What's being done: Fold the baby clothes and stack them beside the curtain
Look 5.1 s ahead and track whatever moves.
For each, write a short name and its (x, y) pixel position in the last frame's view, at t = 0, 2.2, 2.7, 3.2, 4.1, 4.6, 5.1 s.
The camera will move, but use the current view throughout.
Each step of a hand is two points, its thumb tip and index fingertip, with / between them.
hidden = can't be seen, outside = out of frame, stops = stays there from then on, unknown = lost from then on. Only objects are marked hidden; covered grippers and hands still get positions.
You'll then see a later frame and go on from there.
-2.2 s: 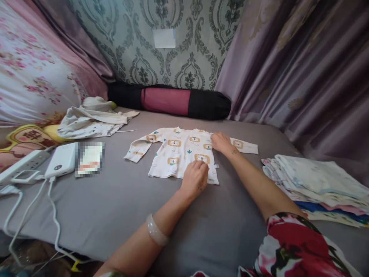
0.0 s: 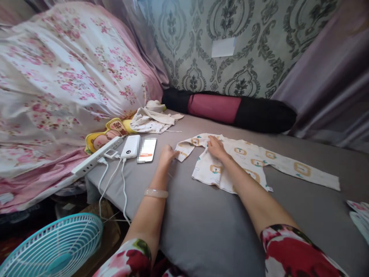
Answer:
left hand: (179, 153)/(175, 152) (172, 129)/(171, 125) (198, 139)/(199, 136) (192, 141)/(198, 137) (200, 163)/(191, 166) (200, 171)/(191, 174) (196, 171)/(189, 173)
right hand: (209, 141)/(208, 137) (199, 142)/(200, 137) (200, 142)/(200, 137) (215, 139)/(221, 136) (265, 186)/(268, 195) (263, 199)/(271, 211) (265, 202)/(275, 213)

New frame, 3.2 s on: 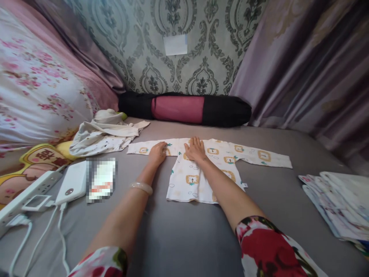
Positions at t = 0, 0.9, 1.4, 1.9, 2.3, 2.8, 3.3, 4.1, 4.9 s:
left hand: (162, 151)/(168, 144) (173, 176)/(165, 182) (174, 188)/(165, 194) (170, 189)/(162, 192) (189, 178)/(190, 174) (205, 181)/(202, 168) (213, 187)/(207, 172) (214, 184)/(203, 167) (207, 177)/(194, 163)
right hand: (185, 144)/(191, 138) (239, 183)/(243, 190) (240, 197)/(249, 207) (242, 199)/(252, 207) (225, 181)/(222, 178) (210, 182)/(208, 169) (215, 169)/(213, 164) (214, 143)/(214, 137) (184, 147)/(186, 140)

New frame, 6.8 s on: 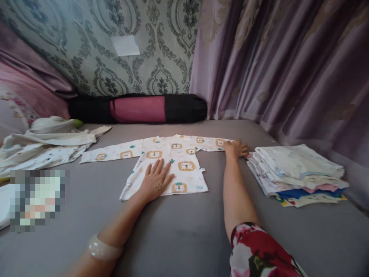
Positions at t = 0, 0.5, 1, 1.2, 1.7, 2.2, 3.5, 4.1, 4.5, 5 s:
left hand: (172, 175)/(169, 164) (175, 161)/(172, 161) (191, 143)/(193, 140) (195, 147)/(194, 142) (199, 151)/(194, 137) (191, 142)/(185, 133) (154, 145)/(155, 138) (154, 148)/(156, 141) (155, 148)/(157, 142) (159, 146)/(159, 141)

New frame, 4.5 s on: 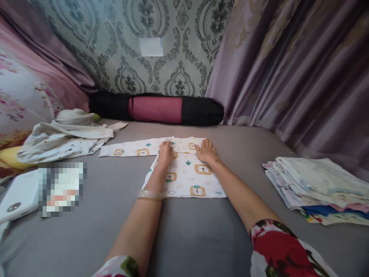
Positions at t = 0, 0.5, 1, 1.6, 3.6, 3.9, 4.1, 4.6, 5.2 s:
left hand: (170, 148)/(172, 143) (176, 147)/(174, 142) (178, 149)/(176, 146) (176, 149)/(175, 148) (144, 144)/(144, 146) (134, 145)/(131, 145) (127, 146)/(122, 145) (119, 144)/(115, 145) (122, 131)/(122, 128)
right hand: (196, 145)/(204, 140) (194, 143)/(201, 138) (193, 143)/(201, 138) (183, 145)/(187, 139) (151, 161)/(153, 152) (149, 162)/(153, 153) (159, 150)/(161, 145) (156, 144)/(156, 144) (155, 145)/(155, 142)

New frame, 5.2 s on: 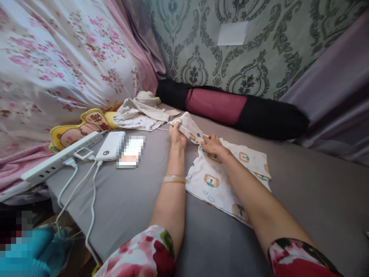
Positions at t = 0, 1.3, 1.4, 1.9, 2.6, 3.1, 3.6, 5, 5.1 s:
left hand: (179, 121)/(180, 117) (240, 164)/(242, 151) (237, 160)/(236, 147) (208, 147)/(212, 140) (221, 144)/(223, 139) (223, 147)/(220, 142) (223, 147)/(218, 140) (226, 152)/(226, 144) (226, 153)/(226, 145)
right hand: (201, 142)/(202, 139) (246, 143)/(242, 145) (243, 150)/(243, 146) (252, 157)/(254, 149) (255, 152)/(254, 145) (228, 152)/(228, 146) (247, 155)/(254, 153) (238, 155)/(237, 147) (236, 156)/(235, 148)

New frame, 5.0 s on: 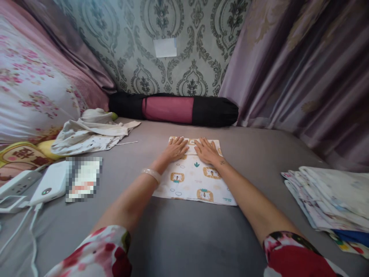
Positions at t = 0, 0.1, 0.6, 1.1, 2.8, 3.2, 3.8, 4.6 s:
white lion-print baby shirt: (194, 168) (194, 169) (194, 168) (193, 168) (193, 172) (192, 170) (194, 161) (194, 149)
left hand: (187, 148)/(187, 140) (187, 149)/(187, 142) (188, 148)/(188, 142) (188, 151)/(188, 144) (159, 199)/(159, 190) unknown
right hand: (197, 147)/(196, 141) (195, 148)/(194, 142) (194, 148)/(192, 141) (190, 152)/(190, 144) (229, 208)/(223, 202) (238, 206)/(223, 199) (234, 173)/(229, 173) (220, 139)/(222, 141)

